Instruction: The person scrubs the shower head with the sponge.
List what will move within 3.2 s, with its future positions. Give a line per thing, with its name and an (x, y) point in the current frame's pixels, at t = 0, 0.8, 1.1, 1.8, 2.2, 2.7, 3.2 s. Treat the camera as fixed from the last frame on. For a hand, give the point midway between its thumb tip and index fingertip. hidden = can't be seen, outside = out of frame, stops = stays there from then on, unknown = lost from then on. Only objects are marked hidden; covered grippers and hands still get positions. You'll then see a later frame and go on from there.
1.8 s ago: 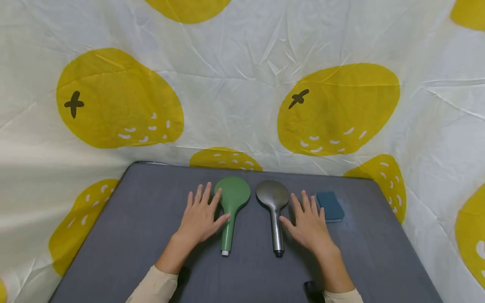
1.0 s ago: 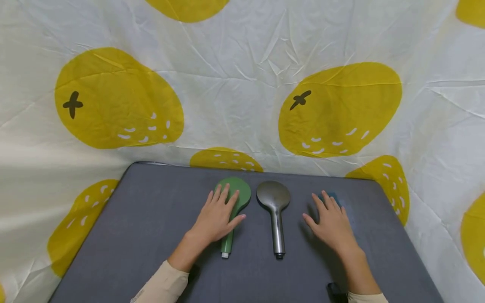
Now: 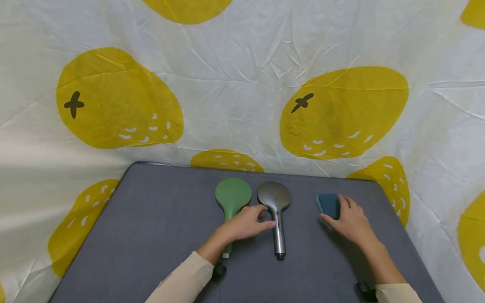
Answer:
silver shower head: (275, 206) (275, 207) (274, 205) (274, 204) (275, 199) (272, 192) (270, 186)
left hand: (277, 216) (284, 224) (283, 226) (283, 221) (282, 218) (277, 212) (276, 208)

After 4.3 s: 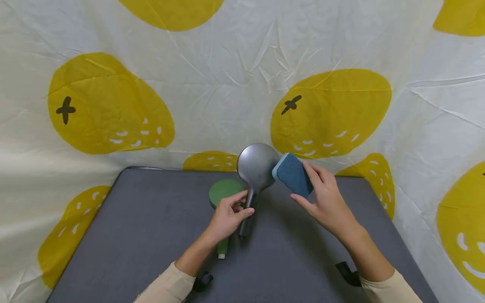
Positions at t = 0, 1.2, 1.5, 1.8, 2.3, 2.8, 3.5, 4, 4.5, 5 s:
blue sponge: (293, 175) (263, 181) (266, 164) (273, 150) (276, 146) (257, 178) (271, 165) (283, 149) (275, 166) (261, 184)
right hand: (301, 180) (268, 192) (270, 174) (277, 157) (280, 153) (263, 188) (275, 174) (287, 154) (280, 175) (266, 192)

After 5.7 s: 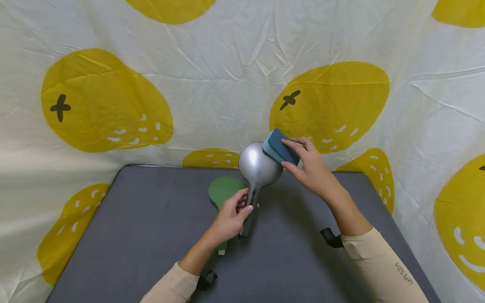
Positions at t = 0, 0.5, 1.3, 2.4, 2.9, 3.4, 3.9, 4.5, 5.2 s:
silver shower head: (258, 176) (253, 174) (248, 173) (254, 176) (248, 173) (253, 174) (249, 178) (251, 186) (257, 180)
blue sponge: (281, 148) (276, 163) (267, 176) (278, 167) (263, 181) (281, 159) (278, 159) (267, 169) (257, 182)
right hand: (287, 154) (282, 169) (274, 185) (284, 176) (272, 190) (288, 168) (286, 168) (274, 179) (263, 193)

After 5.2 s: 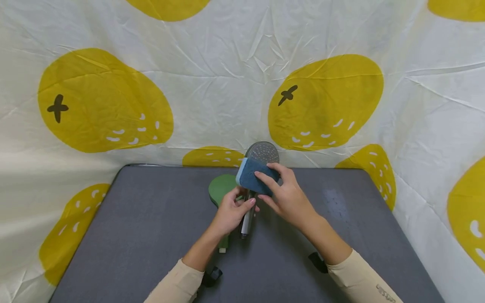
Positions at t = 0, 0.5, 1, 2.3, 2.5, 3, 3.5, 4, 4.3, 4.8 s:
silver shower head: (257, 174) (257, 179) (258, 182) (255, 182) (255, 182) (254, 184) (255, 179) (252, 173) (252, 176) (254, 178)
blue sponge: (257, 176) (261, 162) (274, 149) (252, 179) (251, 179) (258, 162) (264, 158) (258, 182) (266, 174) (282, 151)
left hand: (260, 194) (259, 193) (257, 201) (259, 200) (260, 200) (262, 204) (263, 197) (259, 192) (260, 196) (260, 198)
right hand: (263, 186) (266, 170) (277, 157) (257, 190) (256, 190) (263, 170) (269, 167) (264, 191) (271, 183) (287, 160)

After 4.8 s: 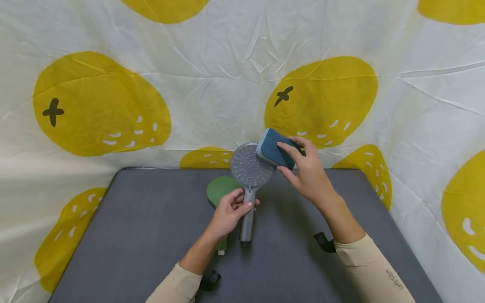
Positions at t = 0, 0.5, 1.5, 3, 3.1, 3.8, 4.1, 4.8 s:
blue sponge: (278, 149) (265, 171) (274, 160) (276, 151) (276, 149) (276, 174) (281, 168) (280, 157)
right hand: (283, 158) (271, 179) (281, 171) (284, 159) (284, 157) (283, 179) (290, 173) (286, 163)

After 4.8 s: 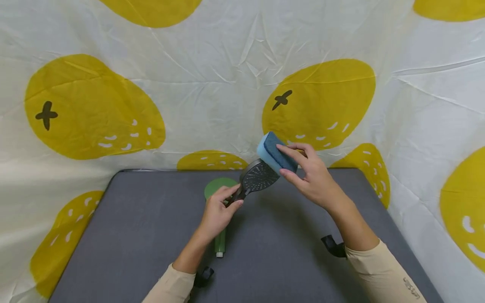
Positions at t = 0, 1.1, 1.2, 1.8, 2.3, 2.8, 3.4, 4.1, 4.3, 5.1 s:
silver shower head: (254, 181) (255, 181) (254, 182) (246, 191) (264, 175) (258, 186) (255, 191) (260, 184) (261, 183) (246, 172)
blue sponge: (277, 155) (287, 158) (285, 158) (258, 176) (252, 186) (274, 160) (259, 174) (281, 161) (286, 156) (264, 188)
left hand: (247, 193) (245, 196) (245, 197) (247, 197) (250, 200) (251, 201) (253, 201) (253, 202) (252, 202) (244, 196)
right hand: (284, 161) (293, 163) (289, 166) (258, 187) (255, 195) (275, 169) (261, 185) (282, 170) (287, 166) (267, 199)

